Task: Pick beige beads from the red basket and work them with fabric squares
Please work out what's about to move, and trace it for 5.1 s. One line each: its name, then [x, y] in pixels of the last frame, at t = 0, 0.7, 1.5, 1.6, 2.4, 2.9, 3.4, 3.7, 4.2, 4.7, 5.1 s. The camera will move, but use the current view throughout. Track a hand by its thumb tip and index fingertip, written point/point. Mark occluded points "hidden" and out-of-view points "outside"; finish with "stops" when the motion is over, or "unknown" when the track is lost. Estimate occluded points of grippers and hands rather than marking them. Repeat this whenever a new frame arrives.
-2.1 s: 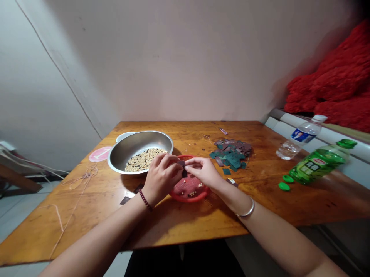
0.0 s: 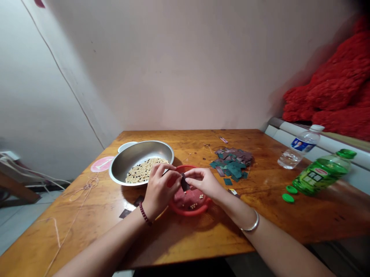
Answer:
right hand: [185, 180]/[182, 177] [185, 181]/[181, 176] [186, 182]/[183, 177] [186, 182]/[183, 177] [186, 179]/[185, 176] [186, 180]/[185, 176] [186, 179]/[186, 173] stops

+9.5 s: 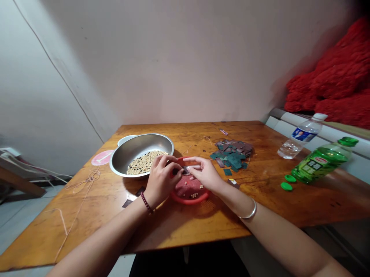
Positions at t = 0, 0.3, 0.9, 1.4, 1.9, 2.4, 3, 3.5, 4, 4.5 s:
left hand: [182, 170]/[181, 170] [182, 170]/[182, 170] [183, 171]/[183, 171] [183, 171]/[183, 170] [182, 172]/[185, 169] [184, 175]/[189, 166] stops

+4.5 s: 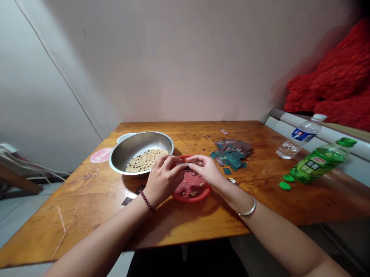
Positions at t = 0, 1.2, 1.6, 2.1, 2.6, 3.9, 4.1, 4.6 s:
left hand: [183, 171]/[187, 165] [182, 171]/[182, 170] stops

